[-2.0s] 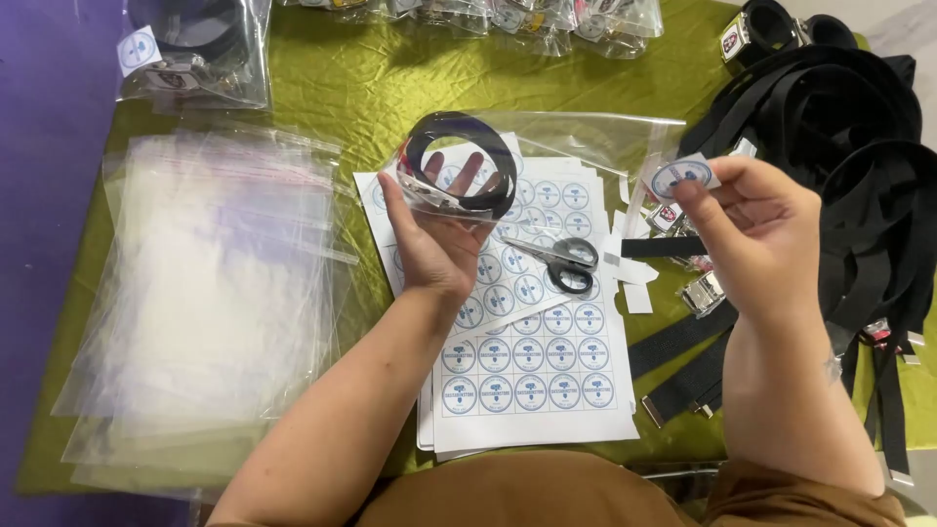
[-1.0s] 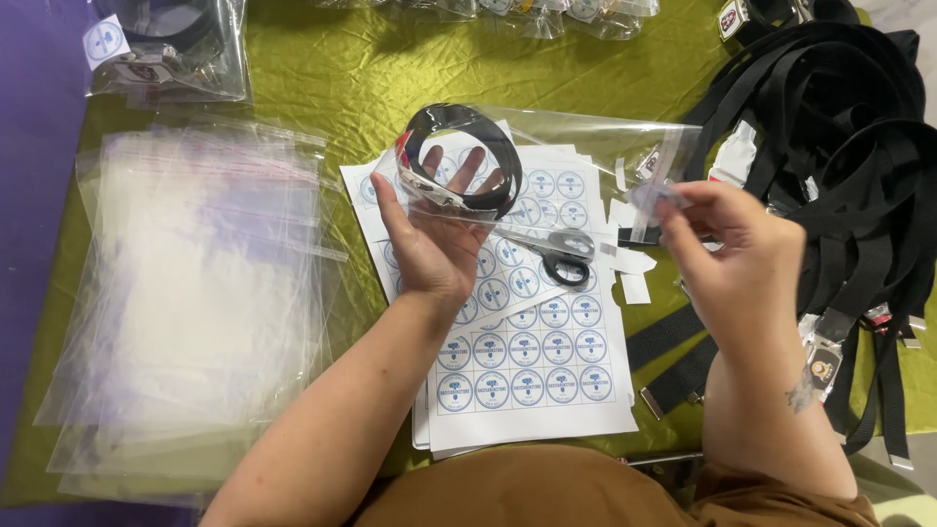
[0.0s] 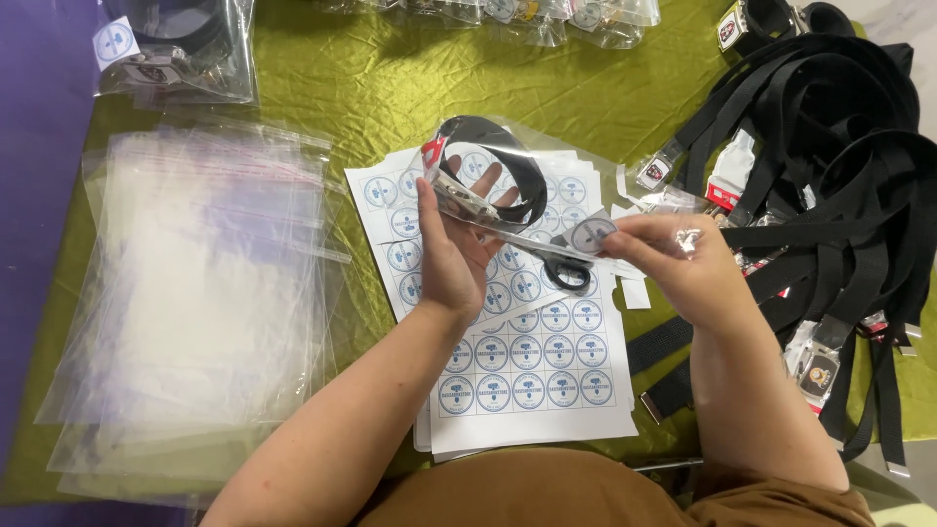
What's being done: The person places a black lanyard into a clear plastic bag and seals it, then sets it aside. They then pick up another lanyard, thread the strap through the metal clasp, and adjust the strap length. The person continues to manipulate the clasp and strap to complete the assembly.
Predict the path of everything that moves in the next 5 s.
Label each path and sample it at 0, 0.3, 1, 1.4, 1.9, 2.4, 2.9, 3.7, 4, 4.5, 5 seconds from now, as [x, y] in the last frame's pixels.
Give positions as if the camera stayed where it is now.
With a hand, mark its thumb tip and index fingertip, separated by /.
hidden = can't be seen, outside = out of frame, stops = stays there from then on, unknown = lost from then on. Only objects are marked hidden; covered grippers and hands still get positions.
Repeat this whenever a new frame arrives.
coiled black strap with metal buckle and red tag: [485, 177] [491, 175] [518, 191] [520, 188] [520, 184] [460, 163] [475, 165] [553, 219] [554, 214] [546, 231] [530, 221]
clear plastic bag: [559, 198] [572, 195] [598, 228] [599, 230] [596, 232] [532, 173] [536, 165] [601, 150] [599, 135] [576, 166] [552, 187]
small paper label with round blue logo: [591, 234] [587, 224] [542, 215] [517, 232] [516, 240] hidden hidden hidden hidden hidden hidden
left hand: [414, 185]/[454, 157] [421, 185]/[462, 154] [489, 213]/[511, 183] [493, 215]/[514, 182] [512, 214]/[508, 178] [437, 178]/[423, 141] [462, 222]/[434, 160] [528, 196]/[515, 157] [519, 172]/[528, 149] [502, 173]/[512, 141] [494, 198]/[474, 189]
right hand: [607, 236]/[599, 235] [597, 224]/[591, 218] [569, 211]/[546, 206] [545, 238]/[533, 226] [524, 256]/[523, 220] [624, 150]/[593, 134] [566, 215]/[527, 207] [633, 165]/[603, 176] [637, 143]/[605, 159] [610, 164]/[584, 175] [567, 228]/[554, 180]

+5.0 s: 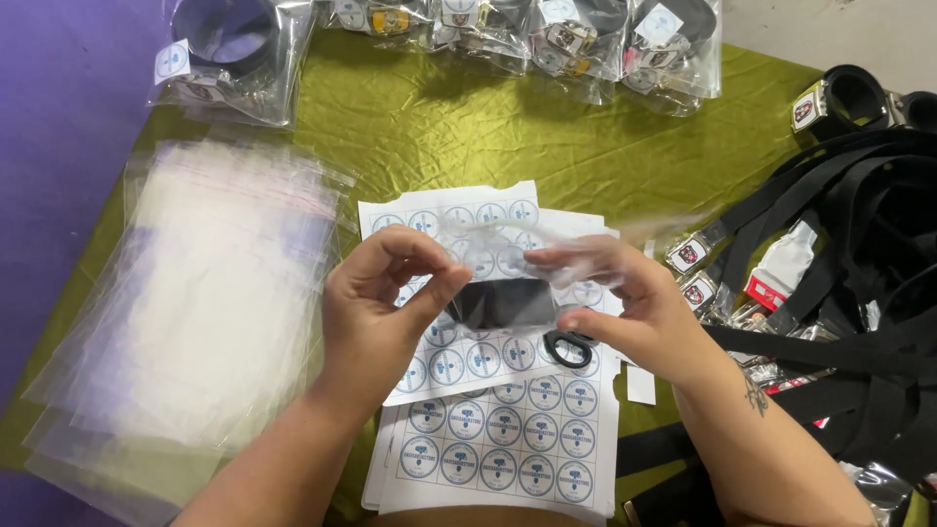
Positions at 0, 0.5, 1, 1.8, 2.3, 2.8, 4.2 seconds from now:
coiled black strap with metal buckle and red tag: [504, 303] [510, 284] [497, 284] [501, 263] stops
clear plastic bag: [534, 271] [553, 241] [539, 231] [536, 221] [539, 216] [543, 208] [539, 216]
left hand: [466, 274]/[446, 261] [467, 271]/[469, 236] [443, 243]/[447, 237] [428, 236]/[431, 223] [410, 227]/[408, 200] [438, 237]/[438, 233] [436, 235]/[440, 242]
right hand: [546, 315]/[542, 261] [563, 280]/[562, 252] [585, 257]/[586, 250] [592, 239]/[588, 233] [601, 235]/[599, 229] [605, 231]/[605, 227] [603, 232]/[630, 232]

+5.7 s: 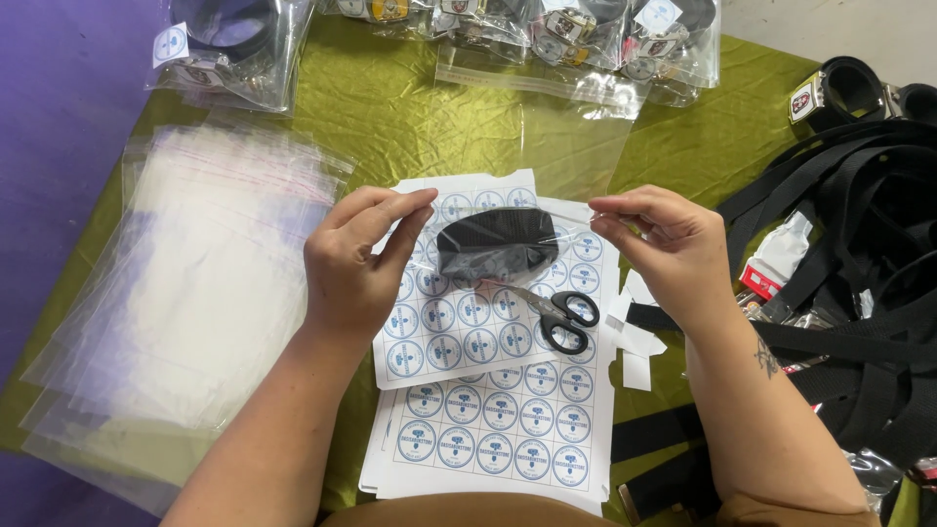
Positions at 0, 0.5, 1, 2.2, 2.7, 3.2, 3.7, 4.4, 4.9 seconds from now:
coiled black strap with metal buckle and red tag: [498, 246] [497, 246] [499, 241] [473, 199] [361, 85] [381, 74] [362, 73] [356, 80] [356, 80]
clear plastic bag: [520, 183] [504, 207] [499, 236] [470, 195] [361, 95] [379, 81] [363, 83] stops
left hand: [421, 208]/[431, 193] [424, 207]/[431, 203] [417, 212]/[424, 208] [434, 193]/[428, 192] [325, 36]/[322, 83] [339, 20]/outside [416, 141]/[408, 74] [303, 33]/outside [396, 274]/[382, 210]
right hand: [593, 224]/[595, 202] [594, 220]/[594, 204] [598, 222]/[594, 223] [566, 232]/[563, 216] [534, 269]/[526, 258] [534, 268]/[526, 257] [532, 272]/[521, 255] [534, 268]/[525, 262] [561, 261]/[559, 245]

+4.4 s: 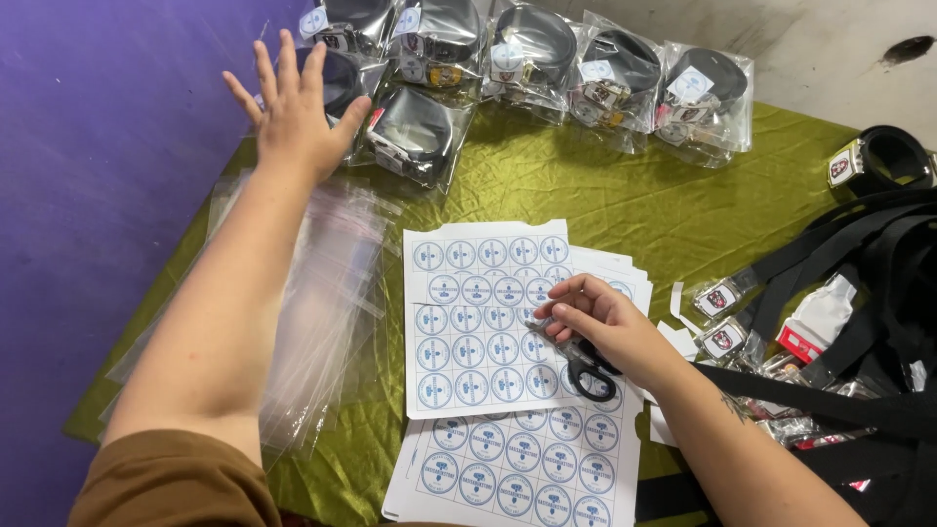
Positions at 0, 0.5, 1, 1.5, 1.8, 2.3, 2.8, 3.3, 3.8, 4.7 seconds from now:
long black strap with crest buckle: [777, 262] [777, 262] [777, 262] [777, 262] [779, 259] [775, 254] [714, 286] [695, 286] [674, 287] [679, 305]
left hand: [368, 96]/[317, 44] [429, 304]/[421, 246] [383, 282]/[347, 228] [537, 333]/[529, 282] [532, 324]/[529, 283] [531, 322]/[539, 293] [541, 349]/[537, 331] [508, 290]/[523, 293] [512, 288]/[512, 243] [500, 277]/[496, 280]
right hand: [558, 308]/[550, 302] [582, 302]/[582, 287] [749, 347]/[746, 316] [727, 308]/[701, 283] [701, 299]/[706, 288] [680, 286]/[685, 290] [539, 344]/[553, 319] [563, 327]/[580, 296] [569, 321]/[580, 293] [570, 320]/[571, 331]

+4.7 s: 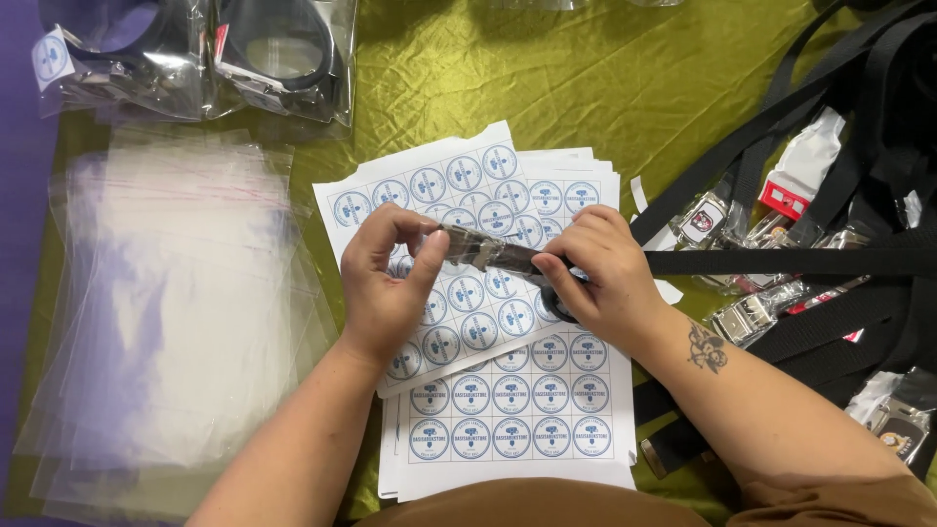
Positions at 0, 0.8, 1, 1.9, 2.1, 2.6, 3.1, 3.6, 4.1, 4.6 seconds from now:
long black strap with crest buckle: [659, 212] [639, 218] [646, 228] [669, 225] [683, 230] [648, 234] [649, 206] [656, 207] [623, 209] [612, 219]
left hand: [438, 229]/[436, 231] [373, 202]/[380, 201] [415, 222]/[418, 198] [494, 285]/[492, 262] [533, 330]/[533, 259] [513, 298]/[501, 285] [426, 228]/[453, 226] [454, 241]/[468, 261] [495, 271]/[482, 242] [499, 285]/[490, 292]
right hand: [534, 255]/[539, 264] [534, 249]/[541, 248] [533, 249]/[535, 244] [554, 270]/[550, 261] [565, 279]/[568, 263] [509, 299]/[530, 269] [556, 237]/[557, 239] [549, 241]/[555, 238] [525, 272]/[525, 270] [518, 286]/[517, 281]

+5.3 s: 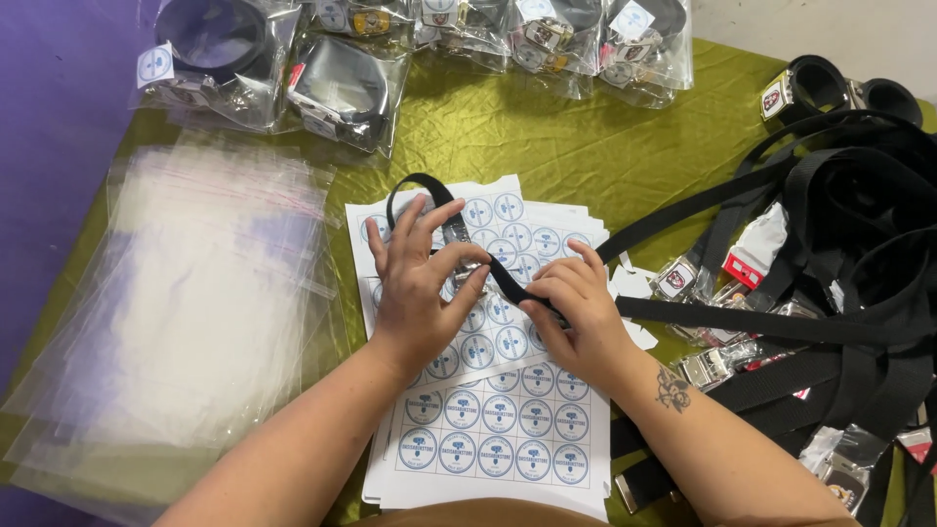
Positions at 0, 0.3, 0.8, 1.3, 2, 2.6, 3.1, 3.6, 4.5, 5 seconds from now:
long black strap with crest buckle: [534, 300] [516, 300] [501, 288] [508, 300] [495, 285] [491, 307] [434, 284] [382, 251] [358, 240] [342, 228]
left hand: [486, 269]/[485, 262] [512, 295]/[512, 275] [452, 267]/[448, 275] [510, 296]/[495, 294] [477, 267]/[471, 278] [518, 306]/[505, 307] [456, 270]/[466, 288] [513, 299]/[501, 289] [482, 274]/[481, 285] [517, 309]/[505, 306]
right hand: [523, 301]/[524, 298] [518, 306]/[517, 303] [535, 296]/[529, 294] [521, 303]/[516, 299] [539, 286]/[536, 286] [516, 309]/[514, 307] [543, 288]/[538, 287] [524, 301]/[522, 303] [528, 296]/[524, 299] [518, 308]/[514, 306]

